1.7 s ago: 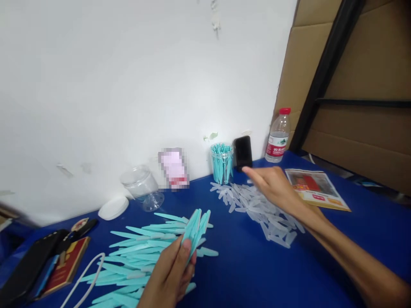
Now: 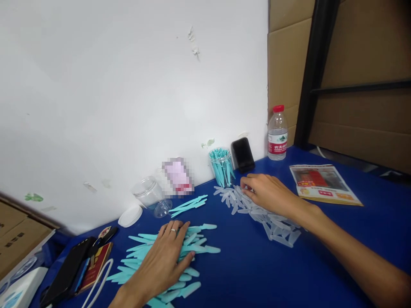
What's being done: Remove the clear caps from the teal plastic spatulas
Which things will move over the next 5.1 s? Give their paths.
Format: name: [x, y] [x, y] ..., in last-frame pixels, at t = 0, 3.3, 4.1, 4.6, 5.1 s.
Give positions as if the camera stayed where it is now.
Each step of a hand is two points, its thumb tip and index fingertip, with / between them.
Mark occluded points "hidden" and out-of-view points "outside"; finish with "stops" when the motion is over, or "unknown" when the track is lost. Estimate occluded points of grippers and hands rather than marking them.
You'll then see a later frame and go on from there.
bunch of teal plastic spatulas: hidden [210, 236] [199, 213] [194, 204] [193, 206]
left hand: [191, 253]/[193, 224] [208, 249]/[216, 252] unknown
right hand: [247, 189]/[247, 191] [197, 214]/[218, 228] [243, 166]/[259, 184] [245, 186]/[248, 190] [241, 192]/[247, 196]

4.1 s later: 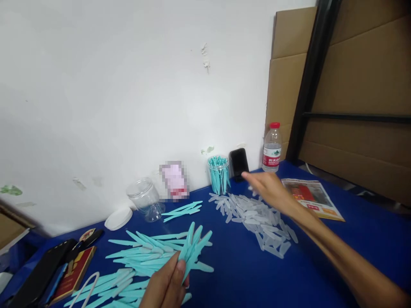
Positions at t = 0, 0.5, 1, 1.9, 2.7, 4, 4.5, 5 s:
bunch of teal plastic spatulas: [193, 219] [188, 210] [187, 212] hidden hidden hidden hidden hidden
bunch of teal plastic spatulas: hidden hidden hidden hidden hidden hidden [161, 229] [226, 240]
pile of capped teal spatulas: [141, 267] [141, 267] [141, 267] [142, 292] [144, 297] [151, 296] outside outside
right hand: [241, 176]/[254, 194] [239, 195]/[242, 199] [236, 200]/[241, 205] [192, 275]/[187, 244] outside [207, 232]/[207, 237] [188, 215]/[186, 196] [198, 201]/[191, 199]

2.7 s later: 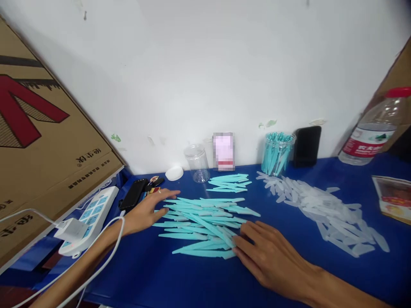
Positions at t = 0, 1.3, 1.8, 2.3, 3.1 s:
bunch of teal plastic spatulas: hidden hidden [222, 182] [313, 205] [306, 241]
pile of capped teal spatulas: [202, 226] [208, 227] [198, 235] stops
left hand: [171, 208]/[182, 191] [179, 210]/[196, 203] [206, 196]/[212, 197] [335, 210]/[325, 213] [325, 230]/[334, 238]
right hand: [240, 248]/[236, 248] [264, 199]/[261, 204] [265, 172]/[256, 158] [300, 152]/[283, 153] [280, 202]/[281, 220]

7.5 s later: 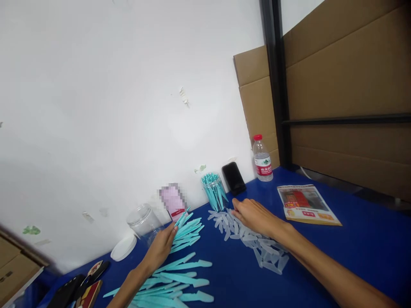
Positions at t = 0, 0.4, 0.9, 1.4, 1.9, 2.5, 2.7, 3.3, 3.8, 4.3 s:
bunch of teal plastic spatulas: hidden hidden hidden hidden hidden [198, 283] [196, 277] [189, 242] [210, 268] outside
pile of capped teal spatulas: [168, 284] [168, 284] [168, 284] [168, 284] [155, 307] outside stops
right hand: [234, 210]/[237, 211] [236, 213]/[238, 211] [234, 210]/[238, 212] [239, 210]/[239, 215] [236, 207]/[241, 213] [235, 208]/[239, 214] [235, 207]/[239, 214] [176, 214]/[172, 201] [179, 252]/[175, 231] [178, 306]/[171, 273]

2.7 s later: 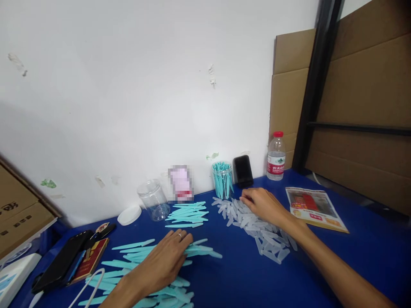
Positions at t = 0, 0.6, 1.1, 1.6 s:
bunch of teal plastic spatulas: [198, 250] [202, 218] [226, 243] [215, 277]
left hand: [181, 255]/[193, 249] [216, 216]/[217, 224] [243, 237]/[245, 244] [239, 255]/[241, 271]
right hand: [243, 197]/[246, 203] [206, 188]/[197, 176] [204, 223]/[198, 204] [196, 268]/[186, 241]

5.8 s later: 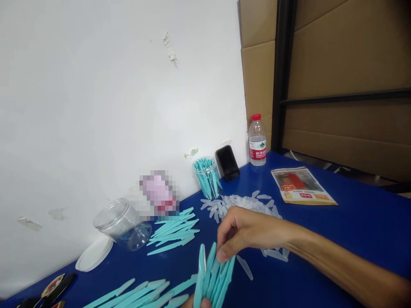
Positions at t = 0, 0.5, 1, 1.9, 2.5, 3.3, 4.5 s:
bunch of teal plastic spatulas: [213, 281] [183, 267] [163, 258] [174, 237] hidden hidden hidden
pile of capped teal spatulas: [145, 296] [145, 296] [145, 296] [145, 296] [145, 296] outside outside
right hand: [219, 262]/[218, 263] [230, 217]/[232, 223] [234, 194]/[235, 196] [236, 194]/[238, 199] [240, 239]/[231, 237] outside [199, 259]/[200, 270]

